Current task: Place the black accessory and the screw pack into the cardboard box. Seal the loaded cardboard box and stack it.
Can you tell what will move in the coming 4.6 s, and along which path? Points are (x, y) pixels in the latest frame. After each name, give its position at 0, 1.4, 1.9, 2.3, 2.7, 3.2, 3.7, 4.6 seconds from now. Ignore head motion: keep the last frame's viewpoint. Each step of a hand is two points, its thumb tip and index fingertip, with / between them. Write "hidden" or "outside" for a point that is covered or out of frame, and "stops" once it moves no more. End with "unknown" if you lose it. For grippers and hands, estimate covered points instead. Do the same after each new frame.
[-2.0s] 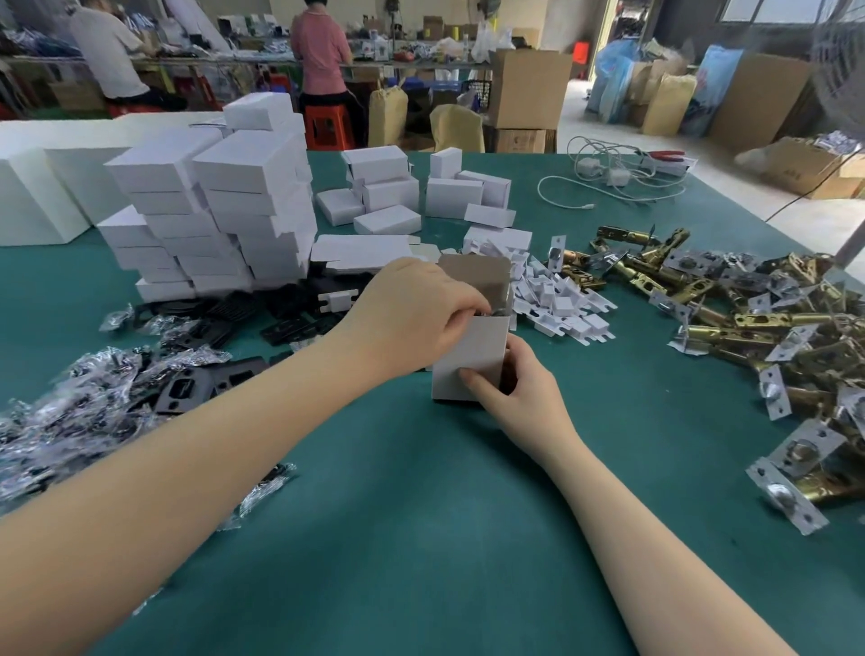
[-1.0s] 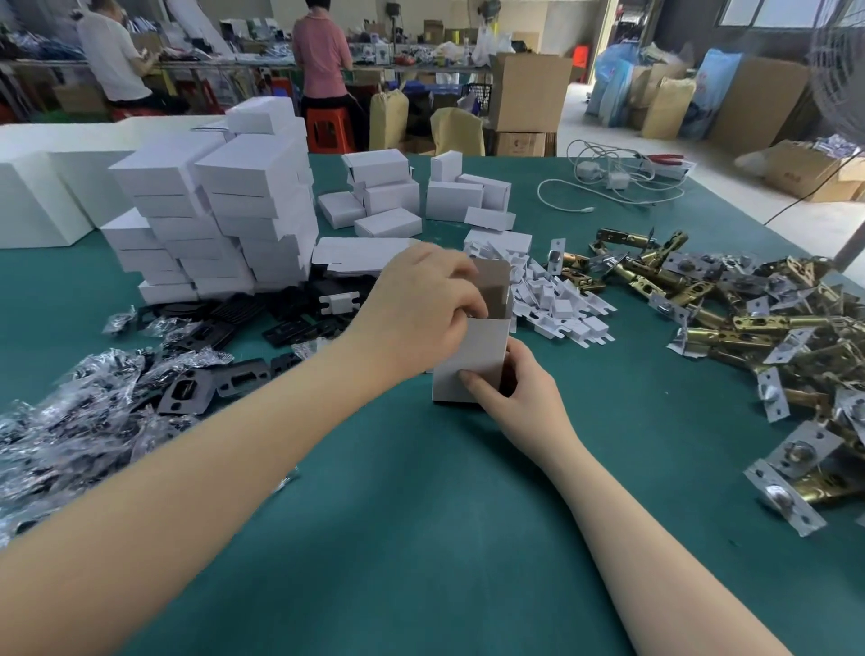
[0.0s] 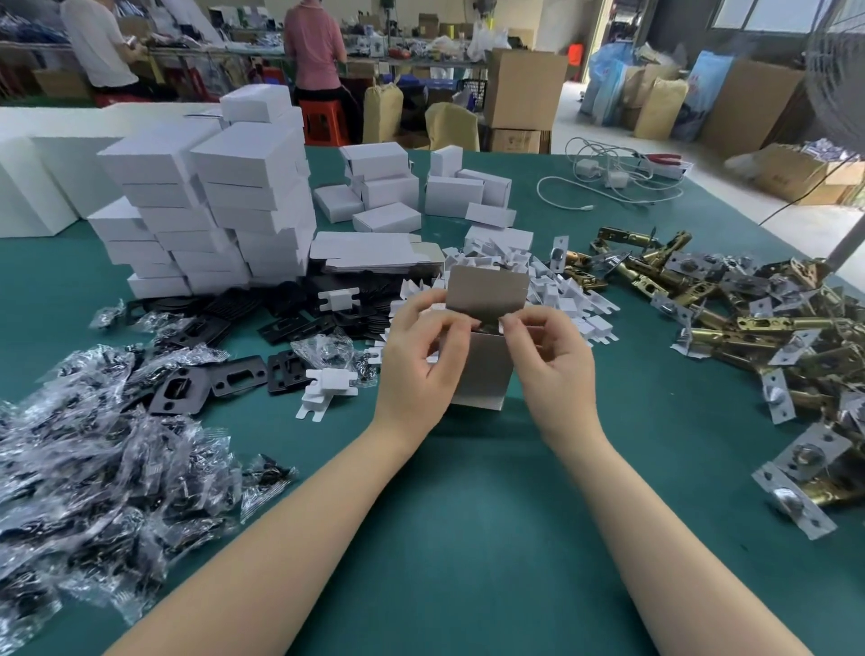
white cardboard box: (484, 357) (477, 365) (475, 366) (476, 357) (370, 225) (231, 110) (242, 112) (231, 116)
left hand: (460, 320)/(474, 322) (462, 320)/(465, 307) (458, 335)/(464, 322) (473, 403)/(468, 352) (409, 262)/(376, 236) (210, 87)/(202, 103) (226, 60)/(202, 96) (362, 129)/(372, 102)
right hand: (507, 319)/(506, 319) (497, 321)/(504, 309) (498, 337)/(495, 322) (478, 403)/(481, 353) (476, 395)/(480, 347) (480, 392)/(472, 366) (478, 391)/(469, 375) (476, 390)/(469, 373)

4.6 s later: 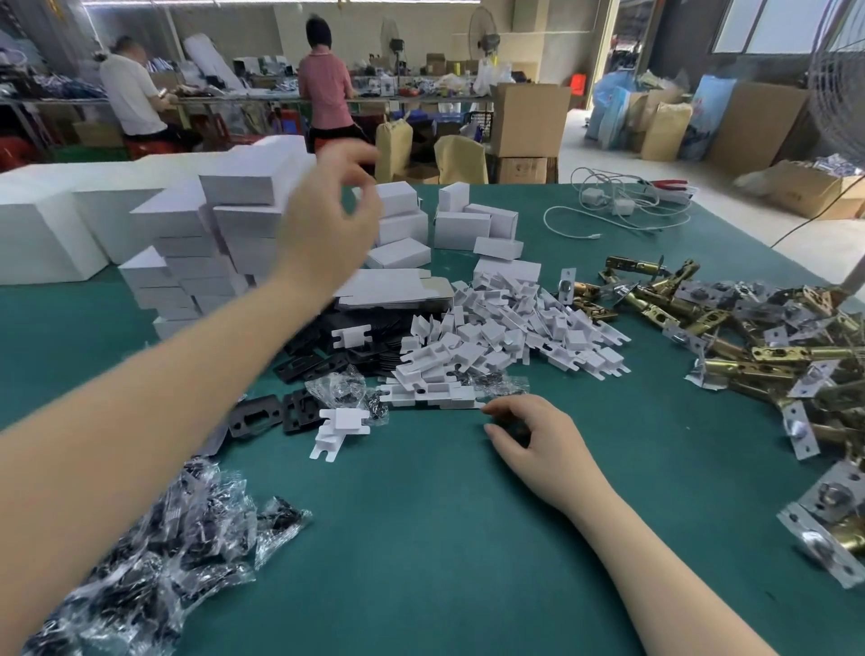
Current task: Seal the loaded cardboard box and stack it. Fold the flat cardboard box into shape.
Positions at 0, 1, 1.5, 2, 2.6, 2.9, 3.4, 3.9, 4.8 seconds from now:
white folding cardboard box: (388, 285) (388, 288) (442, 246) (458, 326) (480, 340) (467, 331) (467, 333) (491, 347) (492, 382)
left hand: (371, 186)/(381, 161) (358, 313)/(373, 313) (407, 282)/(397, 251) (473, 390)/(455, 348) (465, 390)/(456, 332) (447, 385)/(439, 336) (447, 376)/(446, 333) (460, 406)/(452, 327) (470, 394)/(455, 337)
right hand: (488, 430)/(480, 413) (488, 425)/(479, 412) (486, 409)/(486, 387) (498, 410)/(505, 354) (496, 399)/(521, 360) (480, 385)/(499, 340) (474, 391)/(477, 362) (522, 389)/(516, 351) (519, 361)/(501, 380)

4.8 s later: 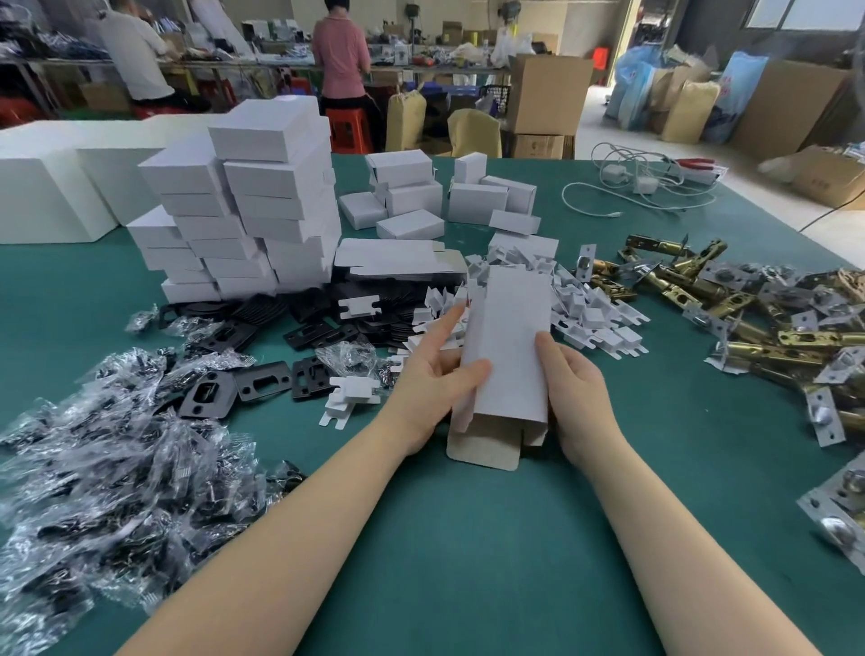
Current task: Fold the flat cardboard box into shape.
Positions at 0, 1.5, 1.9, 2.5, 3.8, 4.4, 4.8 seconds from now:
white folding cardboard box: (507, 354) (503, 341) (524, 314) (499, 327) (483, 332) (496, 332) (495, 339)
left hand: (483, 366)/(470, 308) (463, 338)/(473, 339) (488, 350)/(464, 309) (465, 332)/(476, 321) (473, 344)/(458, 332) (479, 359)/(478, 344) (486, 351)/(482, 369)
right hand: (536, 334)/(515, 353) (539, 338)/(528, 365) (527, 341)/(541, 329) (534, 345)/(522, 326) (511, 386)/(501, 358) (509, 368)/(508, 335) (517, 350)/(528, 345)

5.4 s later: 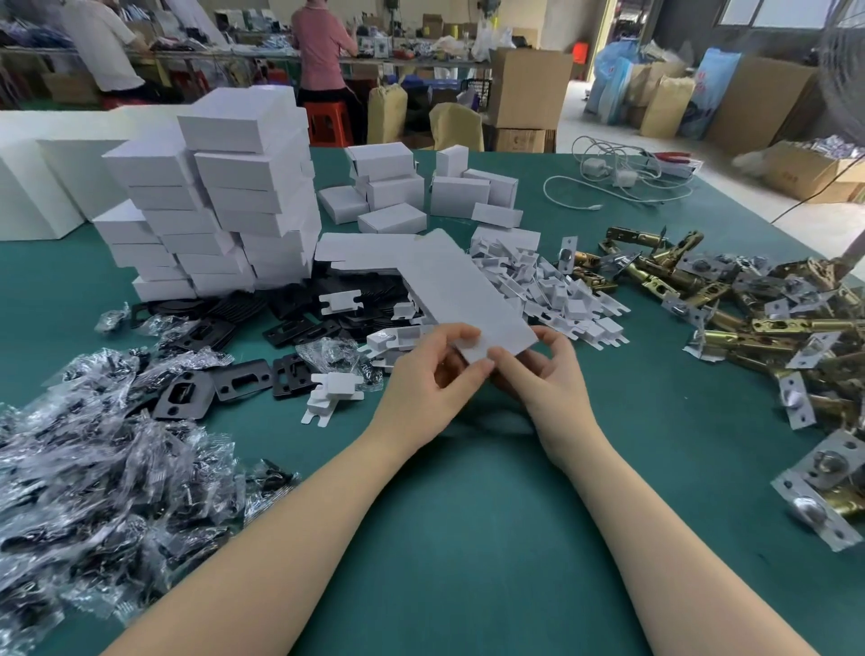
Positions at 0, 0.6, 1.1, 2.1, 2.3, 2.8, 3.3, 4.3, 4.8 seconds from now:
white folding cardboard box: (466, 300) (477, 355) (474, 353) (465, 342) (461, 339) (450, 331) (512, 321) (553, 311) (551, 311)
left hand: (490, 363)/(480, 335) (475, 396)/(462, 312) (465, 392)/(461, 311) (467, 381)/(439, 303) (477, 372)/(434, 297) (473, 366)/(422, 294) (461, 345)/(429, 282) (473, 362)/(469, 335) (467, 357)/(470, 351)
right hand: (491, 349)/(519, 329) (526, 331)/(527, 305) (515, 330)/(515, 310) (488, 353)/(501, 303) (489, 356)/(498, 310) (493, 386)/(469, 304) (520, 360)/(531, 341) (552, 327)/(566, 321) (551, 325)/(562, 318)

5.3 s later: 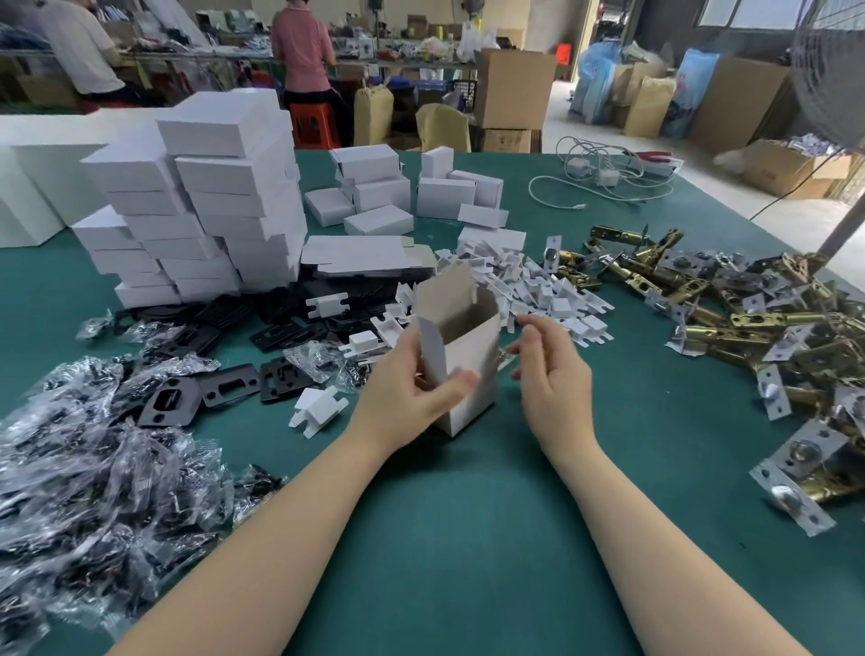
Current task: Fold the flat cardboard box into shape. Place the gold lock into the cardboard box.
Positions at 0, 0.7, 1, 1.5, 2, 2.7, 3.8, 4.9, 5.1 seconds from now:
gold door latch: (718, 338) (703, 337) (698, 336) (697, 338) (639, 354) (619, 296) hidden hidden hidden
left hand: (478, 372)/(457, 342) (471, 368)/(459, 324) (470, 366)/(458, 324) (471, 365)/(460, 326) (471, 365)/(460, 326) (465, 365)/(462, 322) (466, 366)/(461, 325) stops
right hand: (524, 330)/(512, 317) (674, 334)/(672, 326) (748, 334)/(735, 332) (726, 341)/(715, 323) (661, 366)/(662, 349) (617, 278)/(612, 255) (471, 281)/(472, 271) (545, 345)/(550, 328) (542, 329)/(558, 340)

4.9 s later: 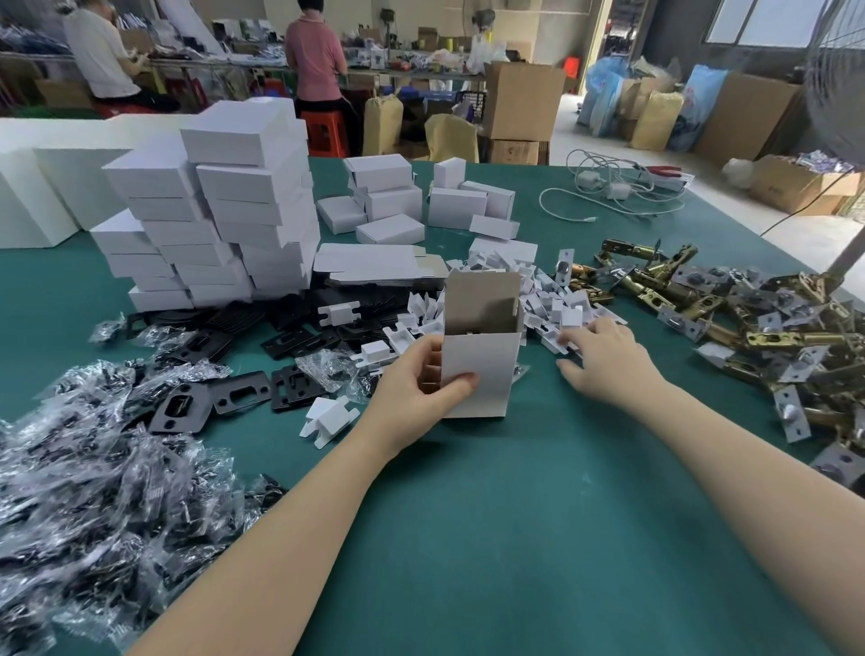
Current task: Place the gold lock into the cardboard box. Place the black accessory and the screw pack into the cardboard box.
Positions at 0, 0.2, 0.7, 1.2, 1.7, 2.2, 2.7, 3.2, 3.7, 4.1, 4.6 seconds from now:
white folding cardboard box: (480, 360) (478, 360) (482, 364) (495, 379) (481, 357) stops
small white plastic insert: hidden (554, 345) (547, 362) (557, 372) (552, 275) (518, 301) (519, 309) (513, 319) hidden hidden hidden
left hand: (475, 376)/(470, 344) (477, 377)/(471, 343) (479, 384)/(473, 346) (482, 409)/(469, 369) (472, 390)/(466, 345) (473, 391)/(468, 347) (473, 401)/(468, 360) (472, 400)/(467, 350) (462, 357)/(455, 325) (304, 330)/(306, 311) (292, 350)/(299, 338)
right hand: (557, 359)/(561, 342) (554, 342)/(569, 354) (542, 359)/(539, 351) (551, 375)/(543, 368) (554, 280)/(561, 248) (517, 316)/(512, 289) (518, 321)/(511, 299) (519, 326)/(515, 313) (477, 371)/(497, 329) (472, 386)/(490, 363) (475, 391)/(487, 368)

